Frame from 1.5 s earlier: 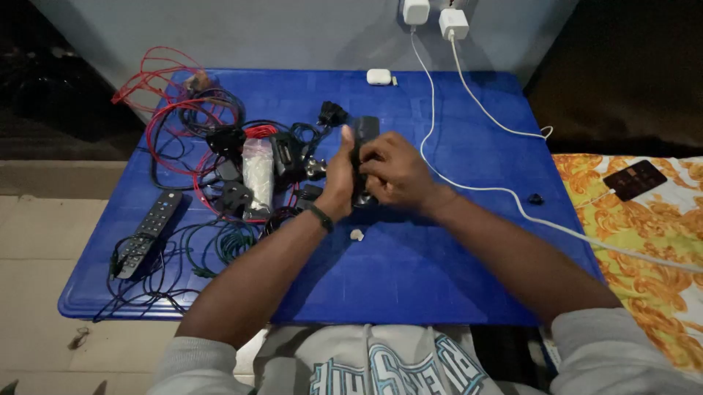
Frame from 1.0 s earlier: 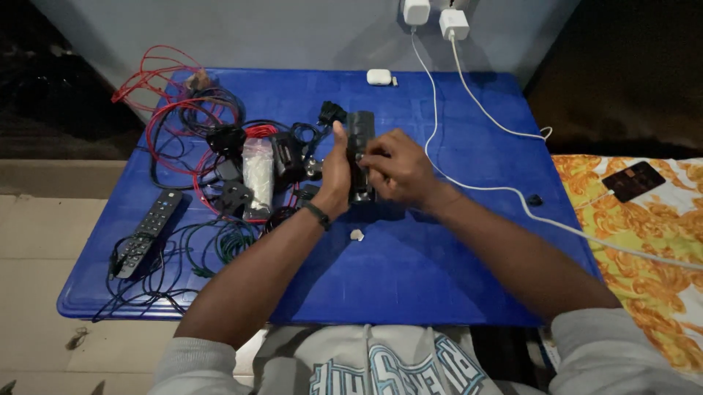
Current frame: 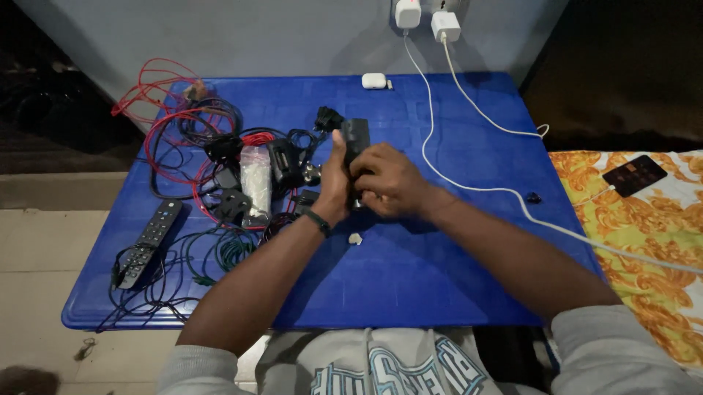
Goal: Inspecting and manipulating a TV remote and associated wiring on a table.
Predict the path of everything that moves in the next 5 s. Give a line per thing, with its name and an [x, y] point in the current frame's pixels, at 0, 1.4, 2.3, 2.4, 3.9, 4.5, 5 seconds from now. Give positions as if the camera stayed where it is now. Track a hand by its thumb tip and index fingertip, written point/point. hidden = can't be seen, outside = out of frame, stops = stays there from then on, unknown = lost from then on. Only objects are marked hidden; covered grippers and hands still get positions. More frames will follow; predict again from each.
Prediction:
black TV remote with colored buttons: [354, 161] [350, 157] [367, 168] [361, 163] [354, 161] [367, 157] [365, 160]
left hand: [334, 135]/[365, 146] [332, 135]/[347, 135] [359, 140]/[376, 160] [351, 136]/[368, 150] [335, 136]/[363, 136] [357, 149]/[343, 117] [433, 368]/[494, 290]
right hand: [367, 192]/[361, 187] [366, 186]/[357, 181] [376, 142]/[371, 134] [368, 155]/[365, 147] [359, 159]/[359, 172] [365, 157]/[360, 157] [360, 158]/[360, 163]

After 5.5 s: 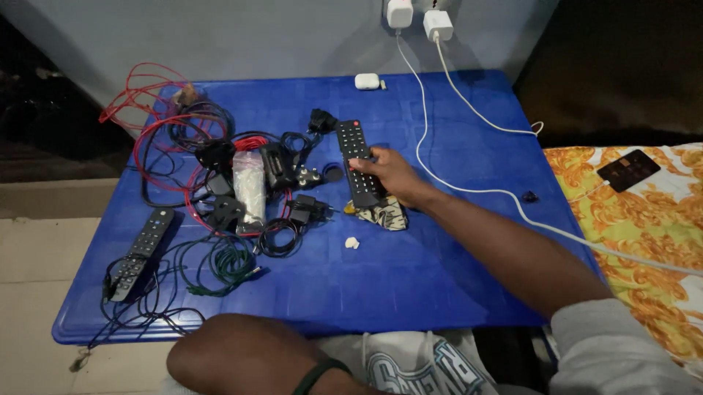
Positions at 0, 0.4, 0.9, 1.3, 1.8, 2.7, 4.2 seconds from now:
black TV remote with colored buttons: [358, 163] [359, 163] [360, 160] [361, 161] [361, 157] [362, 155] [351, 78]
left hand: [437, 291]/[463, 233] [423, 212]/[426, 175] [359, 147]/[327, 117] [361, 150]/[353, 134] [354, 151]/[356, 137] [355, 148]/[359, 142] [351, 86]/[341, 70]
right hand: [352, 161]/[351, 164] [352, 160]/[351, 164] [367, 159]/[357, 156] [367, 148]/[355, 153] [365, 153]/[357, 151] [367, 150]/[356, 152] [357, 86]/[361, 79]

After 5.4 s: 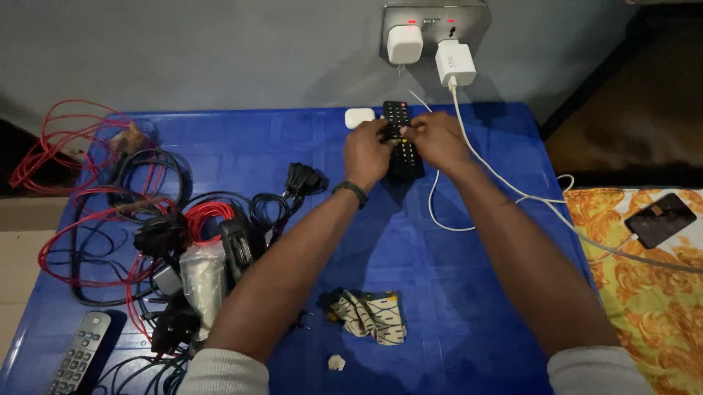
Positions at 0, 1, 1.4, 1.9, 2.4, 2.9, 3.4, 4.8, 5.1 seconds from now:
black TV remote with colored buttons: [401, 136] [396, 149] [418, 141] stops
yellow and dark patterned cloth: [367, 315] [367, 315] [367, 315] [367, 315] [367, 315] [367, 315] [377, 227] [381, 189] [373, 190]
left hand: [395, 140]/[386, 121] [385, 158]/[384, 146] [360, 178]/[364, 167] [355, 178]/[357, 169] [363, 194]/[365, 185] [363, 193]/[362, 183] [367, 192]/[365, 186] [371, 184]/[367, 164] [361, 183]/[363, 163]
right hand: [401, 132]/[412, 128] [395, 158]/[393, 147] [380, 171]/[376, 161] [370, 179]/[365, 171] [376, 202]/[371, 185] [377, 205]/[374, 187] [376, 209]/[383, 200] [392, 170]/[387, 166] [370, 200]/[372, 173]

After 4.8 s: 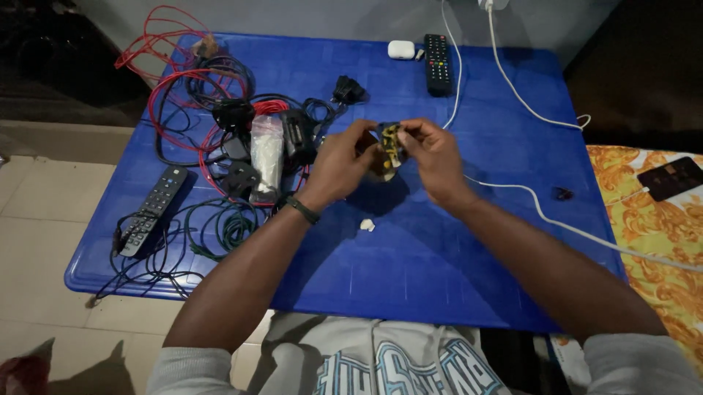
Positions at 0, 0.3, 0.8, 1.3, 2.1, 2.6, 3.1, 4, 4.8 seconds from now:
yellow and dark patterned cloth: [389, 150] [382, 151] [393, 150] [388, 148] [390, 160] [389, 170] [384, 174] stops
left hand: [378, 146]/[375, 126] [368, 145]/[371, 125] [380, 143]/[379, 120] [368, 125]/[377, 115] [376, 134]/[373, 131] [379, 133]/[378, 127] [378, 137]/[371, 134] [380, 155]/[372, 138] [386, 151]/[386, 138]
right hand: [401, 134]/[396, 129] [377, 163]/[380, 136] [401, 142]/[392, 137] [412, 125]/[398, 141] [390, 156]/[389, 146] [391, 157]/[385, 146] [388, 150]/[383, 149] [388, 155]/[378, 152] [390, 162]/[382, 159]

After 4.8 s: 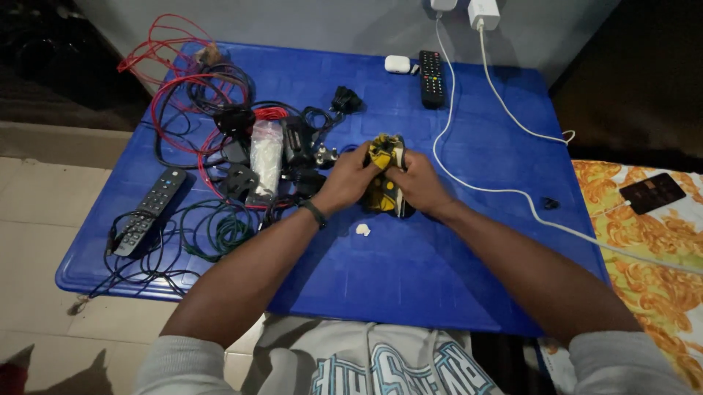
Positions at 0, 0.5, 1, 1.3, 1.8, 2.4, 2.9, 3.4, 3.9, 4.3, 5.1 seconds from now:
left hand: [383, 159]/[383, 147] [381, 157]/[378, 144] [377, 154]/[374, 147] [377, 154]/[373, 145] [362, 135]/[360, 137] [353, 130]/[351, 134] [375, 151]/[371, 139] [379, 153]/[375, 146] [378, 151]/[377, 144] [371, 149]/[379, 141] [371, 154]/[378, 151]
right hand: [387, 170]/[379, 167] [387, 168]/[377, 157] [390, 163]/[378, 146] [385, 162]/[375, 151] [379, 163]/[374, 151] [380, 162]/[375, 150] [389, 153]/[383, 139] [393, 148]/[386, 152] [387, 153]/[382, 148] [394, 153]/[388, 142] [400, 150]/[388, 145]

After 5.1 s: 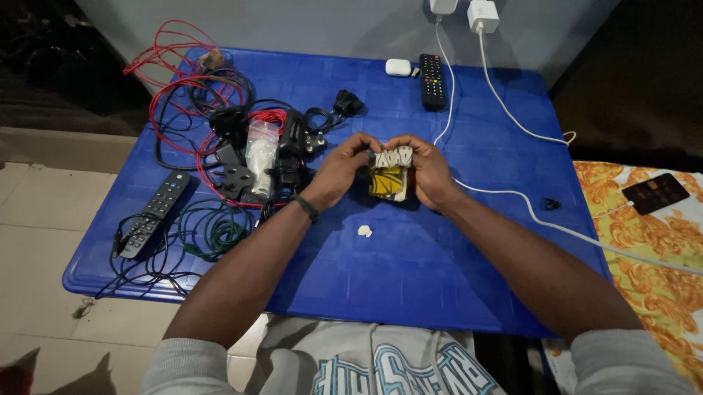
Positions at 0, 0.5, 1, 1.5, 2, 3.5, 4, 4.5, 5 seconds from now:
yellow and dark patterned cloth: [390, 172] [381, 169] [382, 165] stops
left hand: [371, 155]/[378, 152] [366, 141]/[373, 144] [367, 143]/[369, 127] [374, 150]/[376, 146] [376, 156]/[376, 145] [374, 156]/[371, 145] [372, 152]/[370, 143] [370, 155]/[368, 145] [367, 157]/[369, 142]
right hand: [400, 151]/[388, 147] [395, 150]/[389, 151] [388, 157]/[391, 128] [385, 160]/[384, 140] [385, 158]/[384, 144] [383, 159]/[384, 147] [385, 158]/[385, 150] [389, 155]/[387, 146] [391, 160]/[384, 148]

